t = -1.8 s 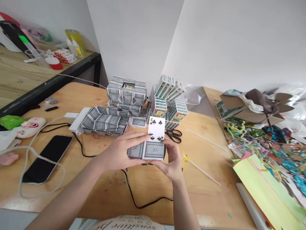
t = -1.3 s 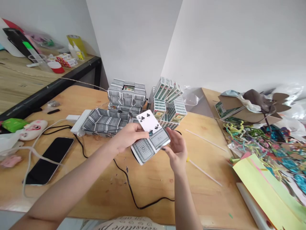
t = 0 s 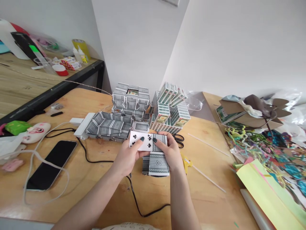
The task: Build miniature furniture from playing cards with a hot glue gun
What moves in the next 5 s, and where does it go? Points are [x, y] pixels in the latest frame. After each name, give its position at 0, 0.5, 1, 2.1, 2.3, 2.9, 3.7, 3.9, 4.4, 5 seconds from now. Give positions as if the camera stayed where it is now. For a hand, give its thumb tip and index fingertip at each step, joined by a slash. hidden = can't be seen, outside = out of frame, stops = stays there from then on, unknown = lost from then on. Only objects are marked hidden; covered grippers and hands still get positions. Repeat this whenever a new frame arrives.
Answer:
left hand: [144, 139]/[145, 135] [144, 141]/[146, 135] [134, 133]/[148, 133] [155, 143]/[161, 141] [155, 143]/[158, 143] [157, 142]/[156, 147] [152, 138]/[150, 148] [151, 138]/[150, 149] [155, 147]/[154, 154] [155, 142]/[154, 142]
right hand: [156, 140]/[160, 134] [158, 140]/[161, 134] [158, 141]/[161, 135] [155, 142]/[159, 137] [155, 141]/[159, 137] [165, 138]/[161, 135] [162, 140]/[158, 133] [162, 138]/[158, 134] [163, 138]/[158, 134] [167, 138]/[158, 132]

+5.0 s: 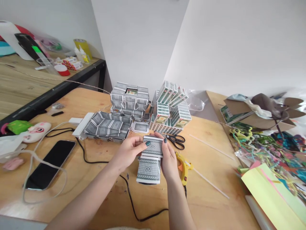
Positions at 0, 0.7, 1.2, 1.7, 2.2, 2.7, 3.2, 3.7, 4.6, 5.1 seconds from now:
left hand: [152, 145]/[151, 145] [130, 149]/[133, 143] [131, 156]/[136, 145] [127, 155]/[131, 149] [132, 149]/[134, 149] [132, 147]/[132, 139] stops
right hand: [165, 140]/[156, 134] [171, 151]/[170, 145] [168, 153]/[166, 152] [164, 155]/[166, 147] [134, 168]/[140, 145] [131, 173]/[136, 145] [131, 172]/[134, 147] stops

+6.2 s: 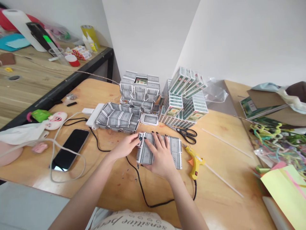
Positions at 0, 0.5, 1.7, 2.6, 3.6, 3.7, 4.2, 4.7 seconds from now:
patterned playing-card furniture piece: [159, 150] [159, 150] [160, 150] [159, 151] [160, 152] [159, 152] [154, 166] [152, 161]
left hand: [142, 139]/[146, 134] [143, 139]/[147, 136] [143, 139]/[145, 141] [140, 139]/[140, 144] [141, 139]/[140, 143] [140, 138]/[139, 142] [151, 136]/[150, 135] [160, 135]/[161, 134]

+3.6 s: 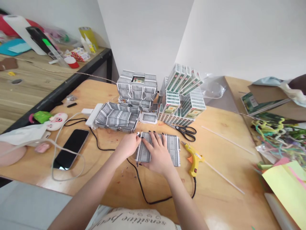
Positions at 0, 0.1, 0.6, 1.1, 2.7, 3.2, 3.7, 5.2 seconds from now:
patterned playing-card furniture piece: [158, 149] [157, 150] [153, 164] [150, 159] stops
left hand: [139, 137]/[138, 142] [138, 136]/[137, 141] [148, 134]/[148, 133] [158, 133]/[159, 132] unknown
right hand: [141, 163]/[143, 139] [139, 163]/[143, 139] [142, 160]/[153, 134] [166, 137]/[164, 131] [160, 131]/[156, 131] [162, 131]/[158, 132] [161, 132]/[158, 133] [162, 133]/[159, 135]

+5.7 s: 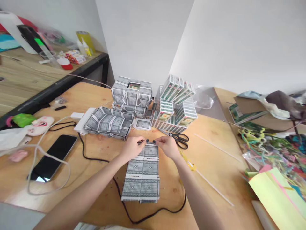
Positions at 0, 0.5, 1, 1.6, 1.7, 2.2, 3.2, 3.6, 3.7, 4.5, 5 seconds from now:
left hand: [146, 141]/[147, 144] [146, 142]/[147, 144] [146, 142]/[146, 144] [147, 142]/[147, 145] [146, 143]/[148, 144] [147, 143]/[150, 144] [147, 144]/[152, 144] [147, 145]/[151, 145] stops
right hand: [155, 142]/[154, 144] [155, 142]/[154, 144] [156, 143]/[154, 145] [156, 144]/[154, 144] [156, 144]/[154, 143] [156, 143]/[155, 144] [157, 144]/[152, 145] [159, 147]/[151, 147] [160, 148]/[150, 146] [161, 151]/[154, 146] [160, 151]/[154, 146]

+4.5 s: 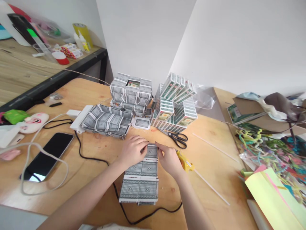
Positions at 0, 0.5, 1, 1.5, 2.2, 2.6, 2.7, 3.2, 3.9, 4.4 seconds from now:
patterned playing-card furniture piece: [140, 173] [140, 173] [140, 173] [138, 172] [141, 184] [146, 157] [146, 156] [147, 152] [152, 155] [153, 154]
left hand: [147, 146]/[150, 145] [146, 147]/[150, 145] [148, 148]/[149, 147] [145, 146]/[147, 147] [133, 147]/[134, 150] [131, 162]/[139, 142] [132, 162]/[138, 140] [133, 158]/[136, 139] [135, 161]/[138, 145] [135, 160]/[138, 147]
right hand: [160, 150]/[153, 146] [159, 151]/[153, 145] [158, 151]/[158, 145] [151, 155]/[151, 154] [145, 162]/[149, 150] [152, 170]/[149, 152] [153, 168]/[148, 150] [151, 162]/[146, 143] [158, 163]/[146, 149] [159, 161]/[145, 149]

